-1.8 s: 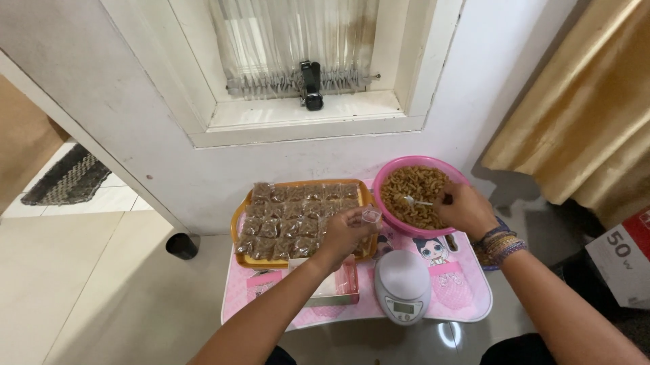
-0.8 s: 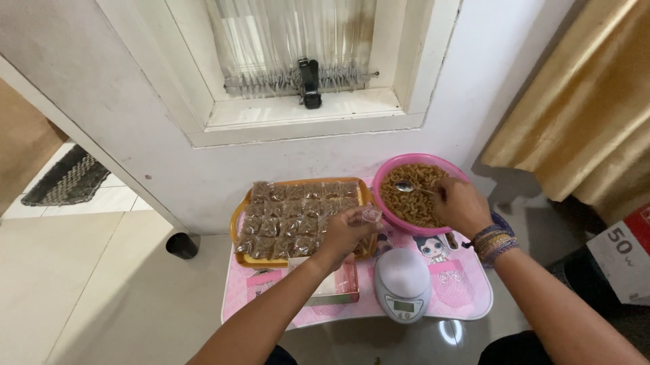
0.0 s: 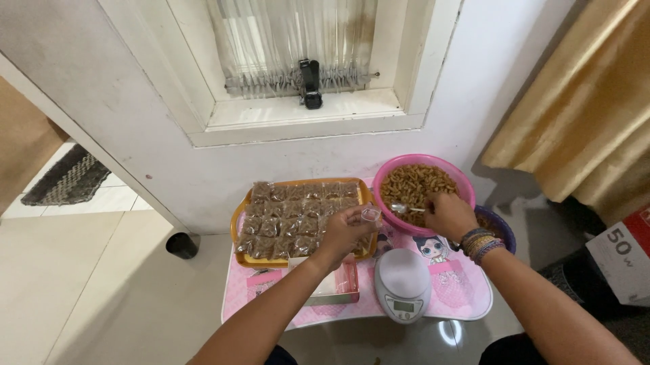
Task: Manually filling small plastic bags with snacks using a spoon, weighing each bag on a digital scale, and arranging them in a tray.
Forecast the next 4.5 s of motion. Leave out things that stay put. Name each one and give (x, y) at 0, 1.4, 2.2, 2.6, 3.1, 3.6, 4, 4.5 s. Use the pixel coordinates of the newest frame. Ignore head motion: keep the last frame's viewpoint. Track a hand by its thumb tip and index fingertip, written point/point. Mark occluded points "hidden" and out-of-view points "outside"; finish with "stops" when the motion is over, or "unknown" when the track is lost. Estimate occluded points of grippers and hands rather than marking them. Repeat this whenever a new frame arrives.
metal spoon: (418, 210) (414, 199) (421, 196) (421, 216) (424, 205) (404, 213) (400, 217) (438, 202)
left hand: (380, 225)/(371, 208) (381, 228)/(371, 209) (380, 223)/(372, 209) (379, 224)/(371, 208) (381, 225)/(374, 208) (387, 230)/(382, 214) (388, 235)/(383, 214) (377, 224)/(374, 208)
right hand: (423, 212)/(425, 211) (429, 200)/(433, 204) (431, 200)/(434, 201) (431, 217)/(431, 216) (437, 207)/(441, 208) (415, 214)/(429, 214) (406, 217)/(418, 215) (442, 205)/(452, 203)

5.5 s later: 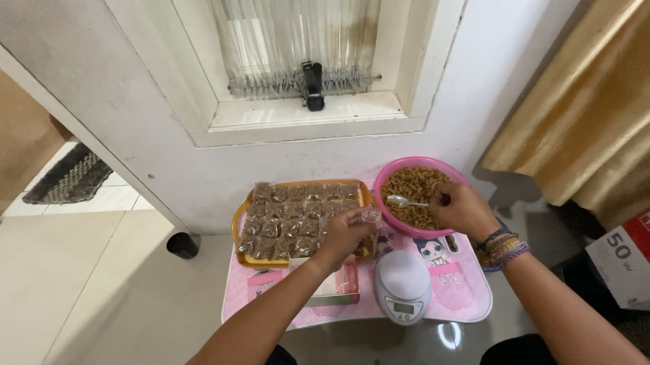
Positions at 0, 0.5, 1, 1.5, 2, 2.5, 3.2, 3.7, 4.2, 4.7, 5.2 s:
metal spoon: (416, 204) (400, 202) (431, 197) (430, 197) (417, 211) (426, 204) (400, 209) (400, 210) (395, 208) (432, 199) (443, 211)
left hand: (379, 226)/(372, 209) (382, 223)/(376, 210) (370, 217)/(368, 207) (376, 219)/(370, 206) (377, 222)/(369, 207) (380, 223)/(371, 207) (382, 230)/(373, 210) (382, 225)/(375, 211) (384, 226)/(376, 219) (370, 210)/(371, 210) (383, 229)/(381, 220)
right hand: (431, 208)/(439, 209) (412, 207)/(415, 202) (440, 202)/(444, 202) (434, 202)/(440, 202) (419, 213)/(421, 211) (438, 207)/(440, 209) (407, 211)/(413, 210) (408, 212)/(410, 211) (411, 214)/(412, 212) (441, 201)/(447, 201) (451, 214)/(454, 214)

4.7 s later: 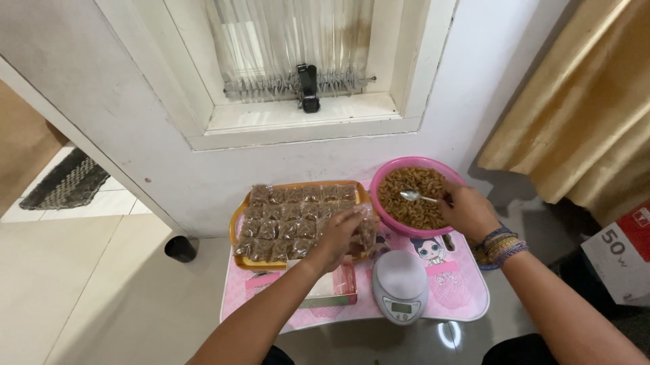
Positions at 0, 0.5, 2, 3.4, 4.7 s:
metal spoon: (429, 199) (440, 210) (394, 211) (395, 218) (400, 214)
left hand: (367, 210)/(368, 210) (380, 229)/(378, 220) (381, 237)/(380, 228) (382, 232)/(385, 239) (382, 225)/(382, 233)
right hand: (438, 201)/(443, 201) (448, 213)/(450, 213) (409, 214)/(409, 209) (409, 221)/(412, 217) (413, 216)/(424, 216)

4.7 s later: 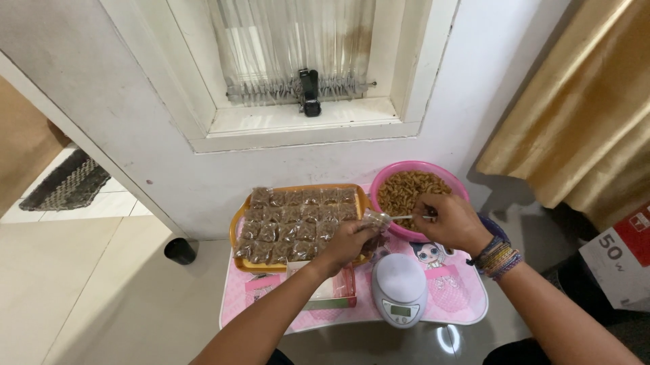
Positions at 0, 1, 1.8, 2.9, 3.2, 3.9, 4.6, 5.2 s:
metal spoon: (400, 217) (408, 211) (441, 218) (432, 204) stops
small clear plastic snack bag: (374, 230) (375, 230) (374, 227) (399, 244) (402, 274) stops
left hand: (382, 227)/(382, 236) (387, 235)/(384, 241) (389, 251)/(387, 233) (403, 249)/(396, 220) (393, 238)/(386, 217) (382, 238)/(380, 219) (383, 230)/(385, 227) unknown
right hand: (412, 218)/(423, 219) (420, 212)/(429, 210) (450, 224)/(452, 221) (409, 239)/(404, 234) (408, 258)/(401, 255) (409, 256)/(396, 248) (417, 239)/(404, 232) (431, 213)/(421, 205)

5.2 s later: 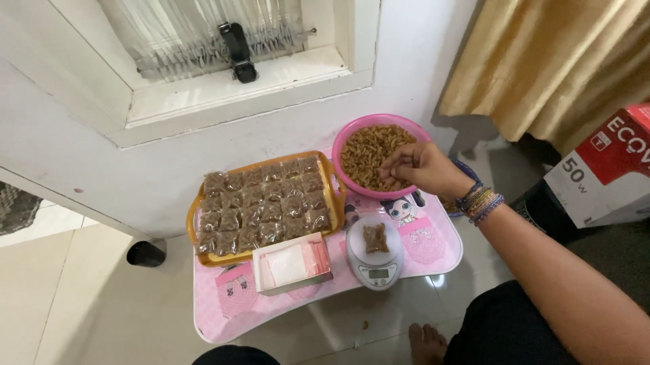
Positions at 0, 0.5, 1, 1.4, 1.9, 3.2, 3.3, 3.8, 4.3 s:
small clear plastic snack bag: (375, 236) (375, 236) (375, 236) (375, 236) (375, 236) (354, 221) (346, 219) (345, 208) (340, 201)
right hand: (393, 170)/(382, 164) (388, 168)/(378, 163) (389, 175)/(384, 168) (390, 177)/(381, 171) (387, 183)/(378, 176) (356, 213)/(347, 210) (355, 214)/(346, 209) (349, 194)/(343, 181) (354, 190)/(355, 186)

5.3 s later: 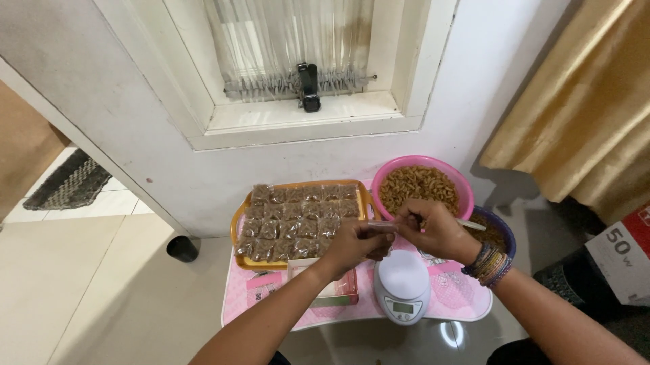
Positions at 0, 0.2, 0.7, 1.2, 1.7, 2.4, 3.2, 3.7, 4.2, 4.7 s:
small clear plastic snack bag: (381, 235) (381, 234) (383, 234) (384, 239) (383, 239) (383, 224) (365, 213) (298, 179) (276, 192) (276, 191)
left hand: (393, 237)/(396, 229) (392, 236)/(395, 230) (393, 237)/(393, 232) (395, 239)/(395, 232) (393, 241)/(395, 237) (396, 248)/(392, 221) (375, 222)/(368, 209) (302, 183)/(290, 178) (276, 193)/(275, 192) (273, 190)/(271, 198)
right hand: (395, 225)/(398, 224) (388, 229)/(394, 227) (391, 226)/(390, 223) (386, 227)/(386, 228) (376, 230)/(379, 229) (396, 218)/(393, 205) (389, 222)/(386, 199) (405, 206)/(402, 180) (401, 205)/(396, 182) (398, 206)/(392, 185)

